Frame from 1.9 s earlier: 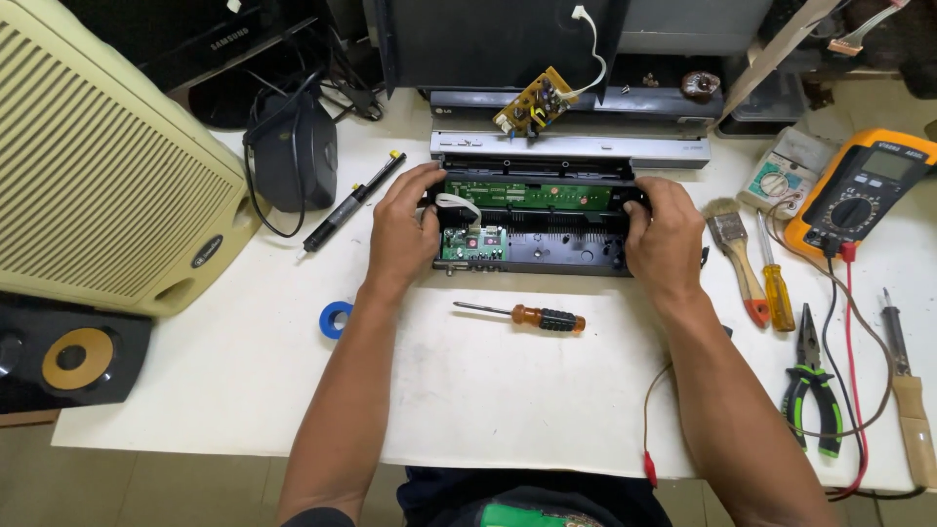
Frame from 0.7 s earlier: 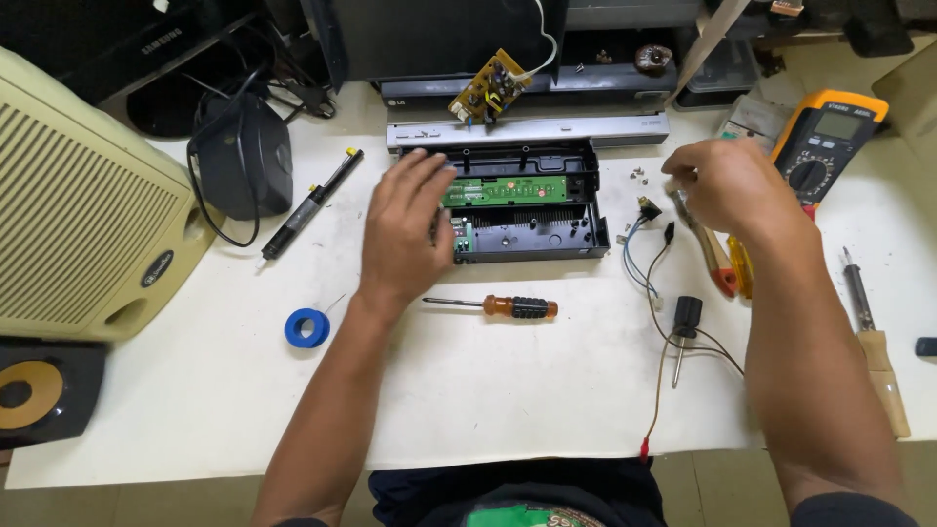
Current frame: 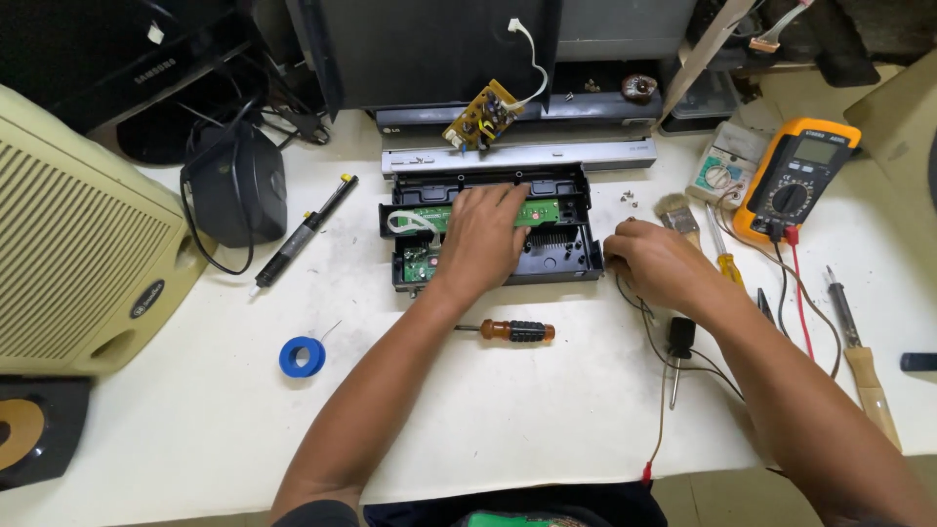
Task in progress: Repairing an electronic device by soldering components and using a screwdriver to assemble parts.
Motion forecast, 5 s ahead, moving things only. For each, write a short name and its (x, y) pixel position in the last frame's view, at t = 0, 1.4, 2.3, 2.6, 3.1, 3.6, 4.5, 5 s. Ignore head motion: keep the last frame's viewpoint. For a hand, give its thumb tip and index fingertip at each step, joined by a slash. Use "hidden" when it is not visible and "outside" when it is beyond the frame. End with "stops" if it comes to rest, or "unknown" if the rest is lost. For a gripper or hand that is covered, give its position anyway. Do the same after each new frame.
left hand: (525, 230)/(527, 189) (527, 222)/(549, 202) stops
right hand: (620, 267)/(609, 256) (576, 207)/(571, 205) (578, 223)/(564, 215) (581, 222)/(575, 211) (584, 227)/(578, 215) (578, 229)/(574, 211) (585, 225)/(580, 214) (579, 229)/(577, 218)

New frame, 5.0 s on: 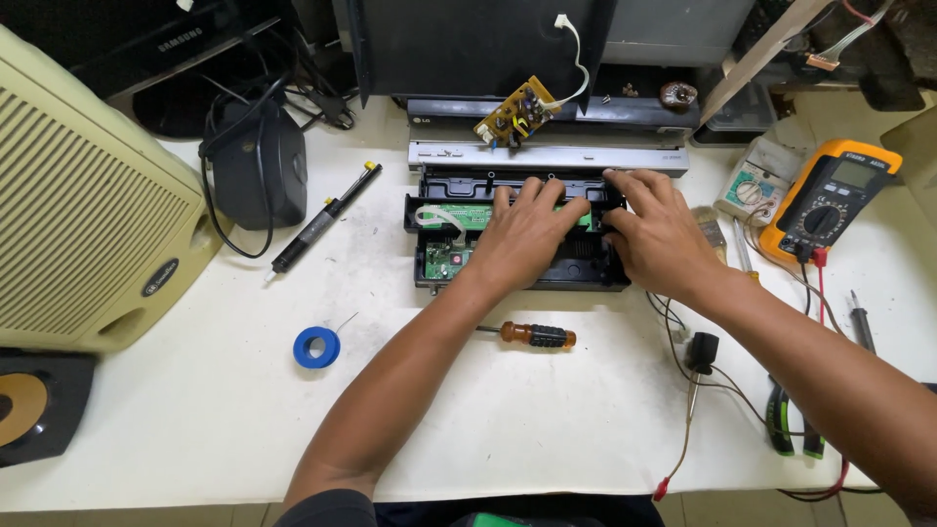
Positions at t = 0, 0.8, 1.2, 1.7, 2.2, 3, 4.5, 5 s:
left hand: (557, 234)/(579, 210) (560, 220)/(584, 219) (556, 222)/(576, 214) (554, 229)/(577, 210) (556, 233)/(577, 208) (549, 233)/(577, 209) (565, 225)/(602, 180) (566, 205)/(614, 180)
right hand: (610, 236)/(609, 224) (613, 229)/(607, 228) (609, 221)/(599, 220) (606, 225)/(605, 229) (606, 219)/(602, 221) (605, 226)/(608, 231) (627, 205)/(622, 213) (608, 204)/(614, 215)

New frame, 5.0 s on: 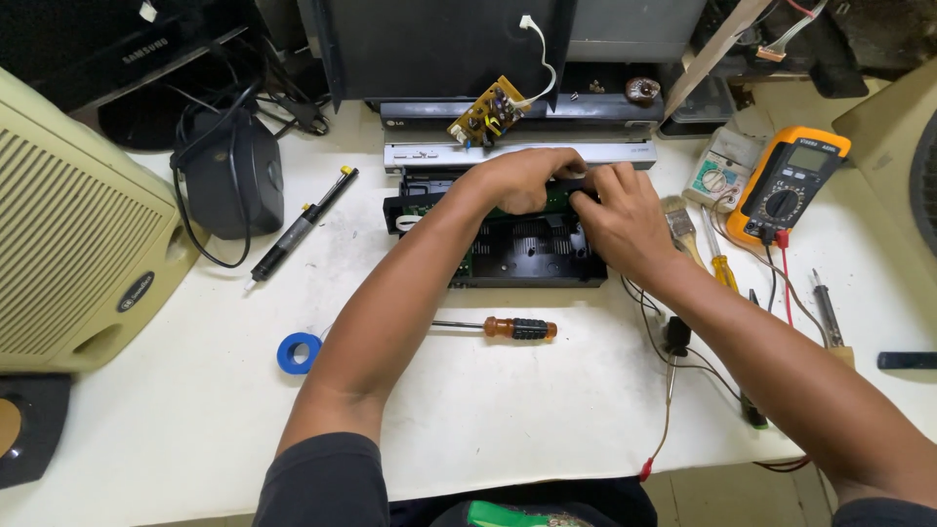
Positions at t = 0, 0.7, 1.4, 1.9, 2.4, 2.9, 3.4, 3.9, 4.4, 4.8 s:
long black front panel with green circuit board: (489, 205) (489, 206) (498, 202) (507, 203) (506, 206) (494, 207) (487, 222) stops
small switch with blue wires and white connector: hidden hidden hidden hidden hidden hidden (635, 233) (651, 204) (627, 215) (603, 214)
left hand: (537, 199)/(582, 173) (538, 200)/(585, 172) (547, 190)/(593, 156) (573, 168)/(594, 144) (572, 171)/(586, 150) (568, 184)/(567, 167) (540, 235)/(553, 193) (547, 236)/(557, 199) stops
right hand: (577, 196)/(583, 207) (580, 188)/(572, 193) (590, 176)/(595, 156) (592, 166)/(609, 141) (608, 175)/(596, 149) (596, 188)/(597, 189) (644, 201)/(645, 182) (649, 215)/(643, 195) (637, 220)/(633, 206) (625, 220)/(612, 201)

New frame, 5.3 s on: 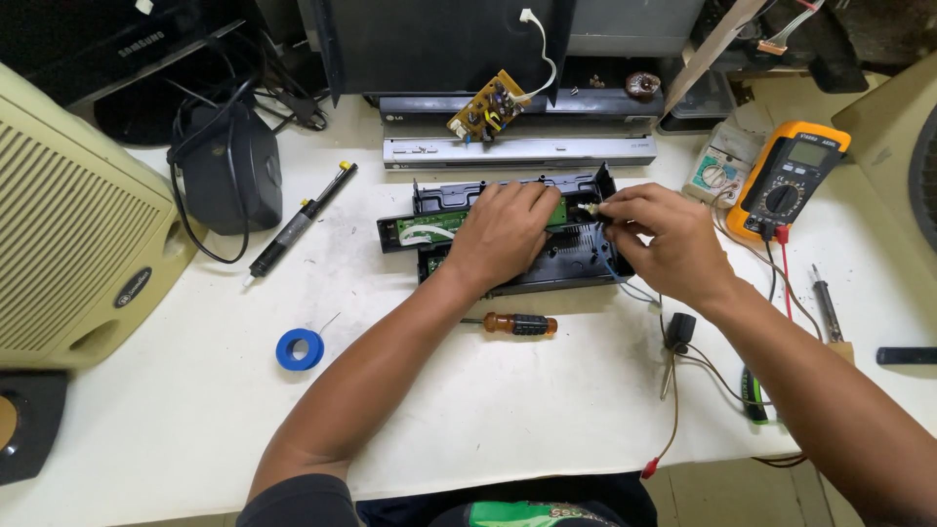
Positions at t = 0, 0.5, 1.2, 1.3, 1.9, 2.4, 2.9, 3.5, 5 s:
small switch with blue wires and white connector: (594, 211) (587, 207) (583, 211) (583, 211) (577, 211) (576, 216) (574, 214) (576, 217) (568, 190)
left hand: (542, 225)/(556, 195) (541, 227)/(555, 194) (543, 217)/(555, 193) (543, 218)/(556, 194) (543, 225)/(556, 196) (541, 229)/(554, 199) (543, 235)/(555, 200) (543, 233)/(555, 199) (568, 179)/(568, 174)
right hand: (613, 224)/(603, 209) (604, 216)/(591, 208) (598, 219)/(595, 219) (596, 215)/(594, 216) (594, 212)/(592, 207) (592, 210)/(592, 204) (593, 210)/(589, 209) (593, 213)/(590, 204) (588, 185)/(582, 181)

